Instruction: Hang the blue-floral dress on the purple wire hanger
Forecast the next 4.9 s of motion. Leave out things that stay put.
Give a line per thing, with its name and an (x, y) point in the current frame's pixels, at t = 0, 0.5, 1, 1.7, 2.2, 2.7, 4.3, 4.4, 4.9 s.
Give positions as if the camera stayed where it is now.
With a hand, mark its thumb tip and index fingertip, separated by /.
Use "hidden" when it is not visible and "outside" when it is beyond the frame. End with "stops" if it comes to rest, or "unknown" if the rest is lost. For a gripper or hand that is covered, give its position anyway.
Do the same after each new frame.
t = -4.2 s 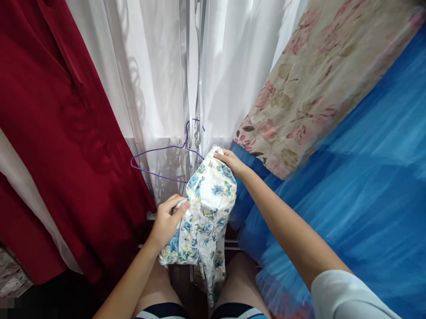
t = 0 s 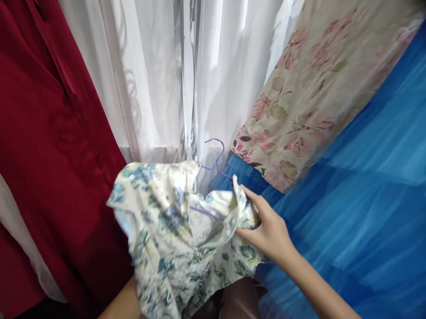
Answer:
blue-floral white dress: (183, 244) (187, 229) (192, 227) (189, 237) (201, 228) (193, 213) (210, 238) (215, 241) (219, 290)
purple wire hanger: (212, 184) (193, 172) (201, 174) stops
right hand: (239, 223)/(240, 187) (237, 199)/(227, 166) (201, 257)/(195, 271) (203, 245)/(203, 256) (203, 255)/(210, 273) (206, 194)/(205, 204) (227, 247)/(232, 260) (235, 254)/(241, 266) (208, 281)/(203, 271)

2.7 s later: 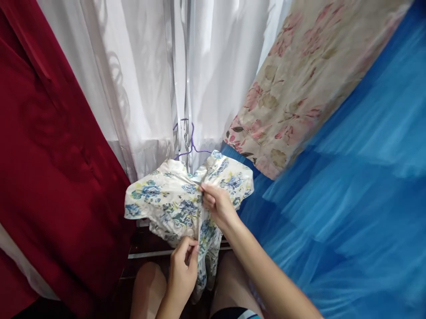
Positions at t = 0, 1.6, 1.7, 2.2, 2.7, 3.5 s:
blue-floral white dress: (190, 204) (207, 226) (212, 229) (217, 272) (224, 270) (180, 216)
left hand: (198, 247)/(199, 250) (156, 213)/(159, 218) (175, 216)/(179, 218) (211, 242)/(215, 233) (174, 272)/(171, 275) (155, 169)/(164, 164)
right hand: (202, 185)/(201, 195) (223, 233)/(227, 245) (230, 239)/(235, 249) (206, 266)/(201, 256) (240, 244)/(239, 245) (202, 189)/(202, 194)

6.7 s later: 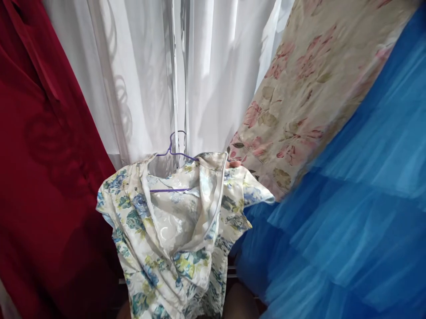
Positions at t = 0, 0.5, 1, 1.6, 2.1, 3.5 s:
blue-floral white dress: hidden hidden (163, 253) (174, 242) (179, 252) outside

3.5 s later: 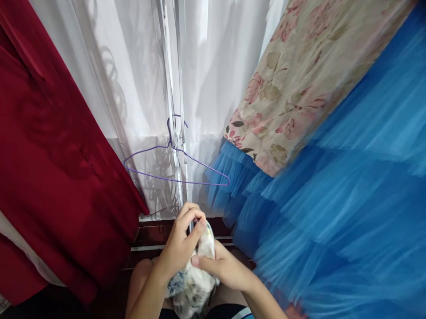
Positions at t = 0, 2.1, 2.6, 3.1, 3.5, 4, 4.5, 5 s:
blue-floral white dress: (195, 275) (173, 216) (119, 288) (184, 225) (181, 223) (182, 218) (202, 209) (182, 205)
purple wire hanger: (174, 163) (166, 148) (116, 226) (201, 157) (182, 165) (184, 152) stops
left hand: (203, 223)/(207, 227) (134, 155)/(137, 150) (160, 183)/(160, 185) (160, 195)/(179, 194) (166, 243)/(166, 229) (178, 247)/(174, 233) (192, 253)/(193, 247) (194, 255)/(202, 254)
right hand: (195, 260)/(190, 254) (233, 165)/(226, 176) (177, 235)/(175, 193) (232, 190)/(239, 164) (228, 190)/(229, 160) (192, 242)/(195, 260) (189, 247)/(193, 264) (193, 172)/(196, 186)

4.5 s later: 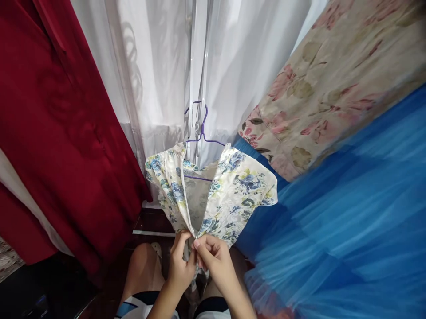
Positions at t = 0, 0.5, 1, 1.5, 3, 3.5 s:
blue-floral white dress: (210, 204) (192, 197) (191, 219) (206, 211) (218, 255) (181, 219)
left hand: (196, 245)/(197, 239) (197, 247)/(205, 247) (192, 174)/(196, 162) (174, 145)/(176, 147) (184, 250)/(182, 249) (144, 170)/(147, 170)
right hand: (195, 238)/(197, 255) (209, 165)/(210, 179) (201, 166)/(201, 175) (198, 177)/(200, 184) (228, 211)/(224, 216) (215, 186)/(212, 175)

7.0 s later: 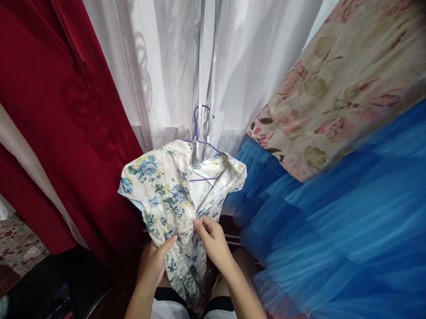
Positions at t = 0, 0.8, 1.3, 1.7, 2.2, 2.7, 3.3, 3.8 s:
blue-floral white dress: (180, 208) (190, 198) (186, 208) (186, 194) (210, 245) (237, 244) (205, 212) (196, 191)
left hand: (174, 236)/(169, 225) (201, 241)/(203, 247) (190, 168)/(194, 162) (131, 151)/(134, 153) (206, 200)/(209, 202) (215, 241)/(216, 245) (163, 214)/(166, 208) (148, 159)/(150, 158)
right hand: (196, 221)/(199, 235) (201, 156)/(201, 166) (193, 165)/(198, 174) (188, 188)/(195, 196) (205, 230)/(205, 219) (253, 200)/(257, 202) (223, 160)/(219, 162) (221, 161)/(215, 158)

